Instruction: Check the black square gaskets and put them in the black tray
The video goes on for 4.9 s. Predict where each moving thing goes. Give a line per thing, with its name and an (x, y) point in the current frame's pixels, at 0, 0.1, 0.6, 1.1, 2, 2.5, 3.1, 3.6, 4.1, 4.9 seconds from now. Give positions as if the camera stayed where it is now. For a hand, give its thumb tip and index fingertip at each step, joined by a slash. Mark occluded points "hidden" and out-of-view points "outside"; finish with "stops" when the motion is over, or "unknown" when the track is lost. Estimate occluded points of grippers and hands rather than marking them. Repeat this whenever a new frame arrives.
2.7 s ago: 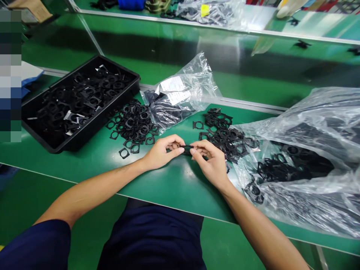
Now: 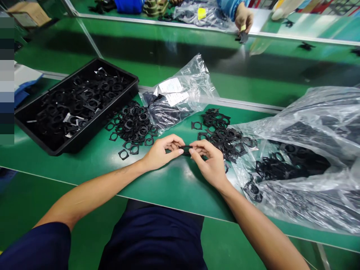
black square gasket: (186, 150) (186, 150) (187, 151) (186, 150) (185, 153) (185, 150) (188, 147) (97, 72) hidden hidden
left hand: (185, 150)/(183, 147) (184, 150)/(182, 149) (183, 150)/(184, 150) (183, 149)/(183, 148) (184, 151)/(184, 150) (184, 148)/(181, 147) (185, 146)/(184, 145) (98, 71)/(95, 67) (144, 121)/(147, 123) (130, 110)/(133, 111)
right hand: (190, 148)/(189, 147) (189, 149)/(189, 149) (191, 148)/(190, 150) (191, 149)/(190, 149) (187, 153)/(185, 153) (190, 151)/(187, 151) (195, 148)/(193, 148) (192, 150)/(187, 149) (204, 145)/(201, 140) (205, 143)/(202, 144)

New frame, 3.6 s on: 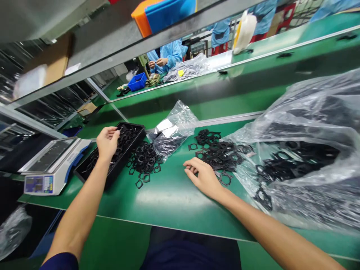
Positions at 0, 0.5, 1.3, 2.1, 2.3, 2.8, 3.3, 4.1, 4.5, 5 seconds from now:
black square gasket: hidden (194, 152) (193, 154) (186, 162) (185, 164) (182, 167) stops
left hand: (118, 130)/(117, 129) (149, 154)/(152, 155) (138, 148)/(140, 148) (178, 162)/(180, 161) (178, 164)/(180, 162) stops
right hand: (188, 168)/(183, 167) (202, 163)/(199, 159) (197, 159)/(195, 160) (190, 164)/(187, 158) (187, 165)/(186, 158) (180, 171)/(179, 161) (179, 171)/(180, 163) (183, 165)/(185, 163) (182, 165)/(188, 167) (182, 162)/(186, 159)

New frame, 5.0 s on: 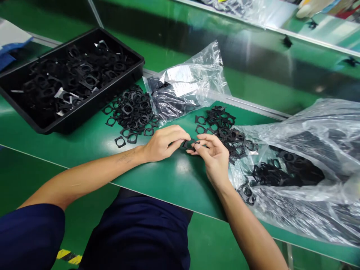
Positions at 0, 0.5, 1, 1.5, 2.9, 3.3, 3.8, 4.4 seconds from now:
right hand: (194, 141)/(197, 136) (195, 144)/(195, 139) (195, 146)/(194, 148) stops

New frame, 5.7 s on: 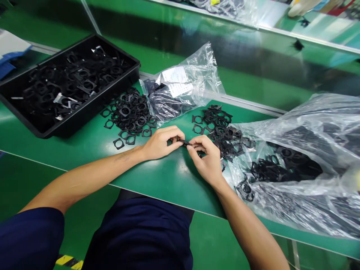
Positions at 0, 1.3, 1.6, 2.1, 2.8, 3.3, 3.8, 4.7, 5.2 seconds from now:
right hand: (188, 145)/(189, 147) (187, 147)/(188, 147) (186, 147)/(187, 148) (191, 143)/(191, 144) (191, 142)/(192, 143) (189, 141)/(193, 140) stops

